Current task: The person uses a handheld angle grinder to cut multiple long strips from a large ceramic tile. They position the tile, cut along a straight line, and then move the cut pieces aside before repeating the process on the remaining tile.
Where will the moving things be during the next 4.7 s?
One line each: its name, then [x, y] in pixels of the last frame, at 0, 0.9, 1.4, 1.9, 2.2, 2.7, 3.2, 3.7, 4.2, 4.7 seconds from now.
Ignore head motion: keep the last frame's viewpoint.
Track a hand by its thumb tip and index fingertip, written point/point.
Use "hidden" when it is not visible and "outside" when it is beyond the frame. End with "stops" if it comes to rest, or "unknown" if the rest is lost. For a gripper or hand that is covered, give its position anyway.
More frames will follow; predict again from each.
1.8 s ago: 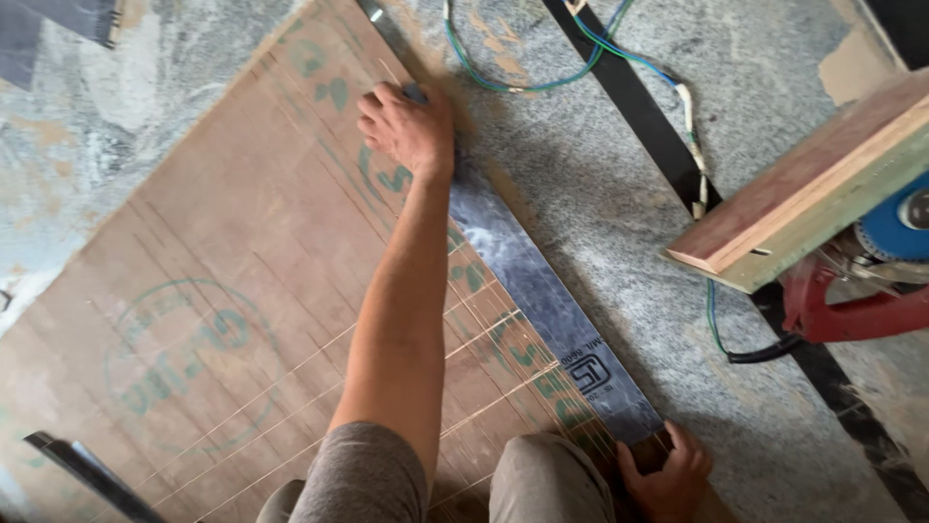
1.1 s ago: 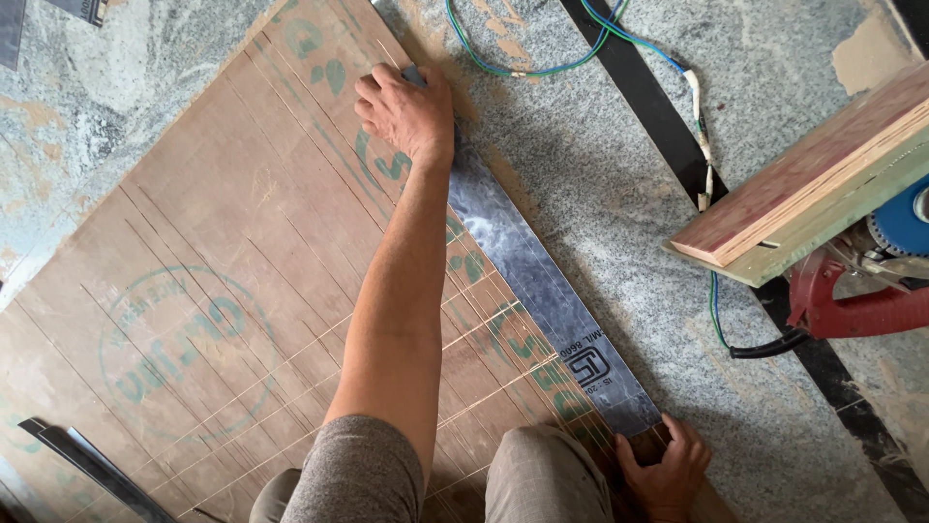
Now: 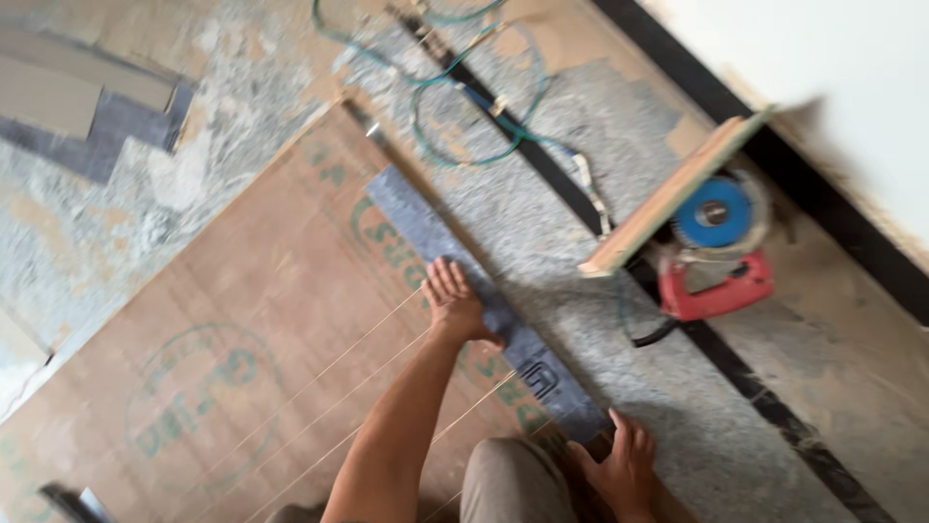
red handheld cutter with blue blade and base plate: [697, 232] [668, 354] [676, 442] [671, 439] [671, 439] [661, 427] [621, 393] [574, 347] [514, 282] [461, 221]
long blue-grey tile with printed logo: [486, 305] [469, 286] [467, 288] [467, 290] [466, 290] [466, 292] [465, 290] [463, 286] [450, 271] [468, 298]
right hand: [581, 438]/[622, 410] [694, 435]/[693, 395] [700, 514]/[708, 494] [698, 517]/[704, 494] [690, 516]/[701, 495] [678, 493]/[696, 490] [642, 443]/[656, 435] [591, 377]/[609, 378] [525, 297]/[547, 296] [466, 218]/[497, 219]

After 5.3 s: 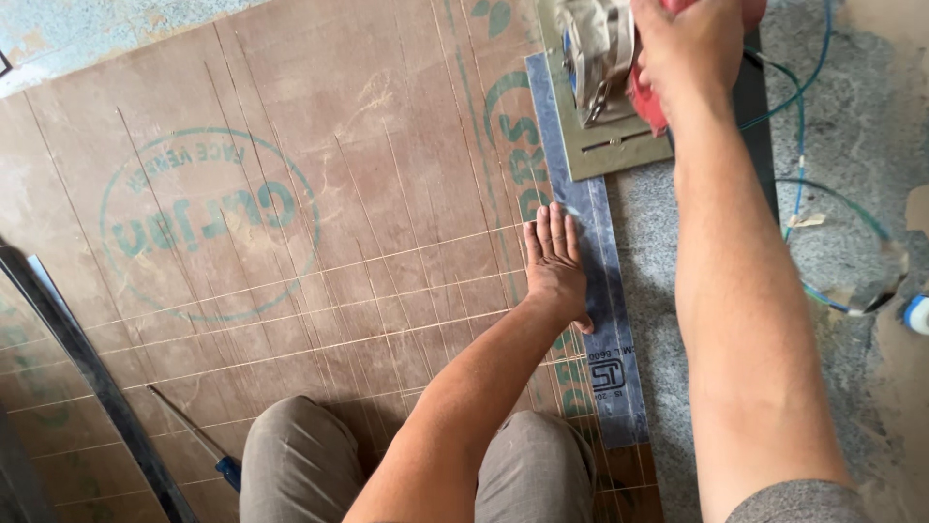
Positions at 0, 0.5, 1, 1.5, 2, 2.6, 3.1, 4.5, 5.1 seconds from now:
red handheld cutter with blue blade and base plate: [631, 65] [688, 7] outside outside outside stops
long blue-grey tile with printed logo: [589, 247] [599, 264] [595, 265] [593, 267] [591, 263] [579, 263] [579, 263] [596, 236] [598, 243]
narrow blue-grey tile strip: hidden hidden hidden hidden hidden [616, 220] [441, 212] [94, 306] [94, 306]
left hand: [587, 333]/[565, 218] [588, 336]/[563, 216] [584, 334]/[556, 213] [583, 333]/[553, 213] [585, 334]/[557, 214] [554, 369]/[504, 284] [365, 455]/[347, 380] [519, 332]/[534, 293] [614, 307]/[645, 257]
right hand: outside/[654, 25] [734, 1]/outside outside outside [705, 348]/[708, 361] [639, 384]/[652, 377] [439, 397]/[446, 380] [617, 425]/[671, 419] [629, 410]/[665, 408]

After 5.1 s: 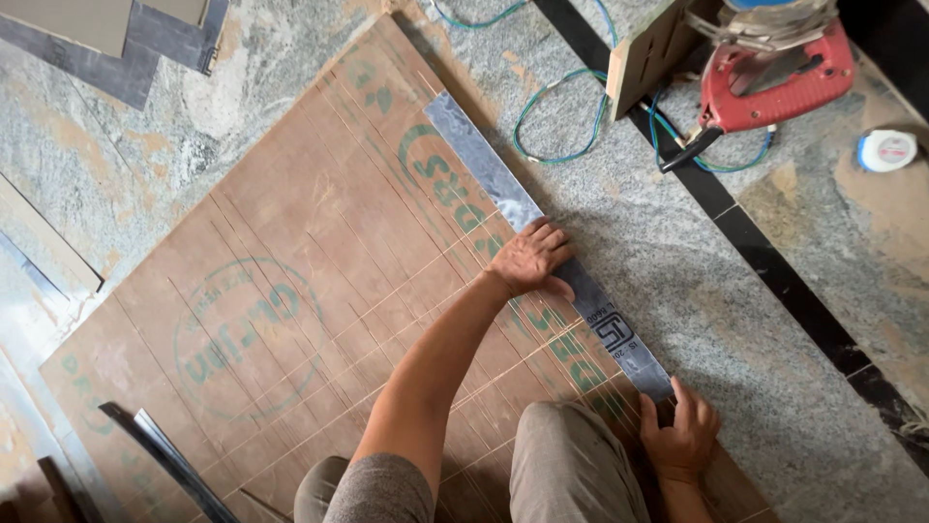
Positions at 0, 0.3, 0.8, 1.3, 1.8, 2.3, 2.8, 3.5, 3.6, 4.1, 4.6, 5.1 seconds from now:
long blue-grey tile with printed logo: [552, 250] [551, 250] [551, 249] [540, 235] [542, 245] stops
left hand: [570, 300]/[577, 245] [571, 298]/[573, 246] [575, 297]/[573, 245] [575, 300]/[573, 253] [574, 303]/[570, 249] [581, 297]/[525, 207] [495, 141]/[475, 125] [460, 108]/[441, 111] [460, 110]/[441, 113] [463, 115]/[436, 115] [469, 108]/[438, 113] [567, 285]/[511, 200]

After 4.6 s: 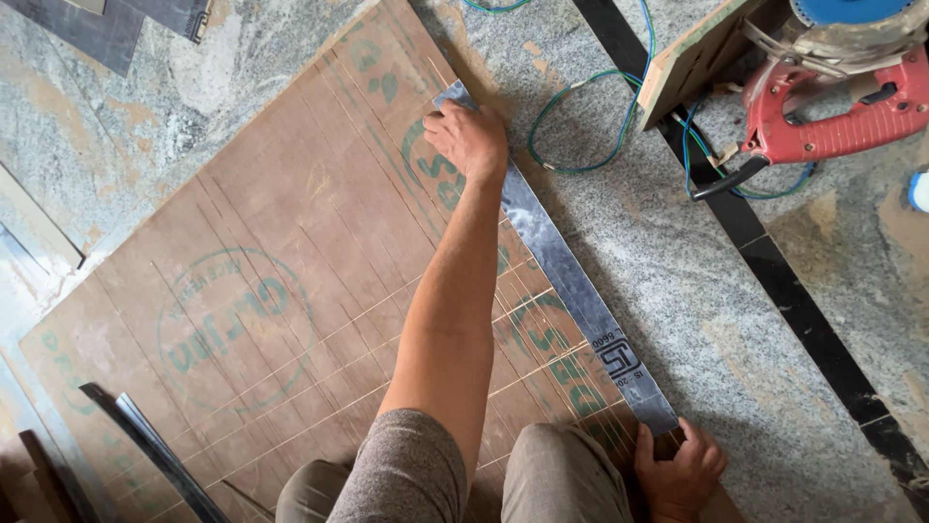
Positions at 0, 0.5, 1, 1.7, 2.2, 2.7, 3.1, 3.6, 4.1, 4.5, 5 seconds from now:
red handheld cutter with blue blade and base plate: [806, 70] [806, 70] [815, 64] [791, 395] [770, 465] [768, 467] [763, 461] [748, 434] [722, 404] [696, 375] [666, 327]
long blue-grey tile with printed logo: [556, 259] [557, 258] [555, 263] [547, 253] [540, 247] [541, 246] [538, 241] [538, 236] [537, 240] [540, 236] [537, 227]
left hand: [486, 101]/[452, 104] [577, 301]/[524, 206] [580, 311]/[527, 203] [582, 314]/[527, 205] [580, 313]/[525, 205] [583, 312]/[523, 205] [583, 315]/[523, 212] [563, 291]/[523, 210] [566, 296]/[512, 220] [560, 294]/[515, 216] [559, 293]/[517, 213]
right hand: [644, 427]/[684, 420] [644, 426]/[683, 420] outside/[861, 85] [824, 471]/[826, 436] outside outside outside [757, 506]/[775, 500] [733, 464]/[744, 458] [708, 421]/[723, 415] [671, 357]/[694, 352]

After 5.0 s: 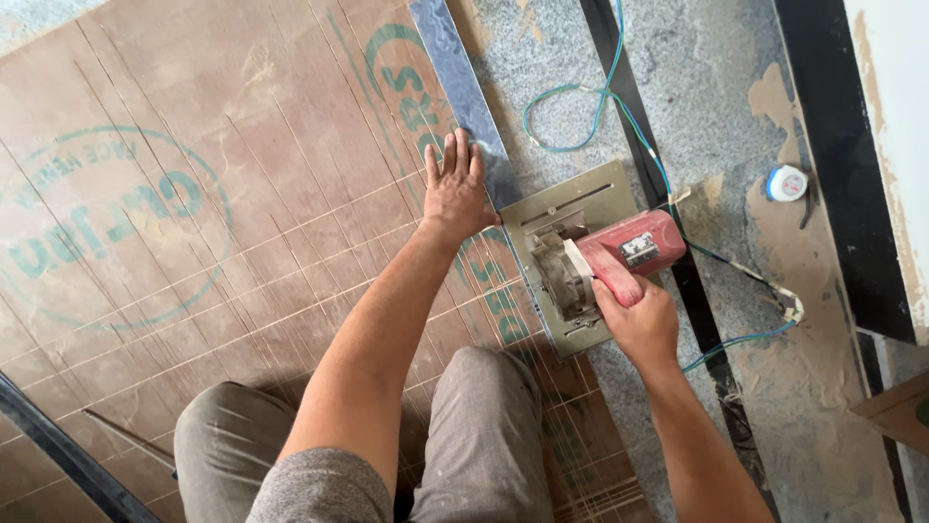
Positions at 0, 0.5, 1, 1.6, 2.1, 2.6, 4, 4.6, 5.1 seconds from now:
red handheld cutter with blue blade and base plate: [595, 257] [578, 221] [556, 167] [523, 83] [496, 13] outside [700, 116] [687, 110] [687, 110]
long blue-grey tile with printed logo: [489, 160] [495, 167] [491, 176] [494, 181] [491, 165] [488, 164] [495, 200] [492, 193] [467, 191]
left hand: [499, 227]/[471, 143] [501, 227]/[466, 157] [501, 225]/[471, 159] [500, 224]/[472, 159] [498, 223]/[470, 162] [497, 223]/[471, 163] [490, 227]/[457, 151] [493, 230]/[459, 154] [464, 314]/[423, 269]
right hand: [595, 283]/[611, 282] [581, 238]/[598, 238] [557, 170]/[580, 171] [515, 57]/[531, 82] outside outside [761, 164]/[750, 152] [576, 305]/[599, 298] [549, 332]/[557, 315]

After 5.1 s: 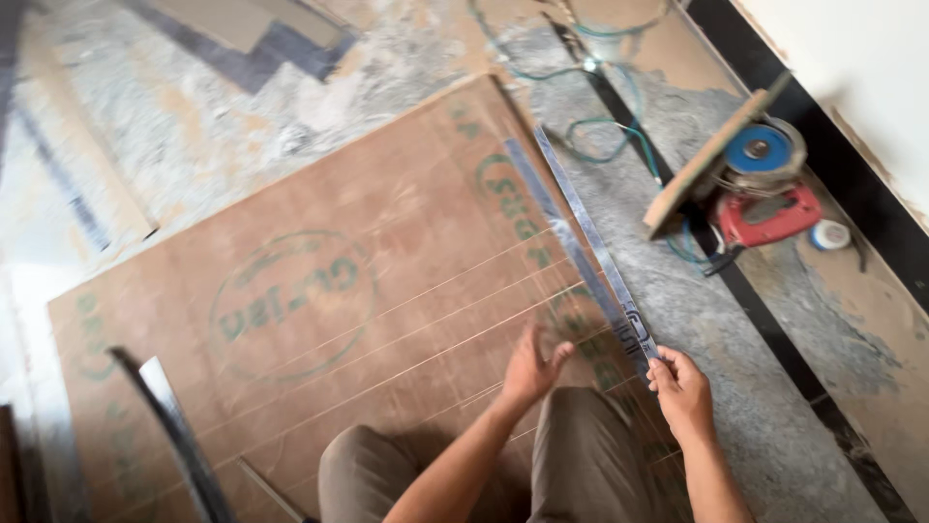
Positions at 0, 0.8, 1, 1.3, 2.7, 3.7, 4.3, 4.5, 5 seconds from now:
long blue-grey tile with printed logo: [575, 254] [575, 254] [575, 254] [575, 254] [591, 275] [593, 278] [587, 268] [585, 263] [587, 273]
narrow blue-grey tile strip: [598, 247] [211, 424] [223, 458] [195, 436] stops
left hand: [575, 343]/[534, 314] [228, 513]/[230, 522] outside outside [610, 302]/[612, 283] [613, 294]/[610, 278] [604, 301]/[598, 286] stops
right hand: [650, 363]/[655, 350] [466, 457]/[472, 393] [459, 462]/[462, 398] [498, 460]/[503, 400] [667, 400]/[684, 393] [663, 400]/[681, 394] [664, 402]/[683, 397] [670, 404]/[690, 401] [664, 406]/[679, 403]

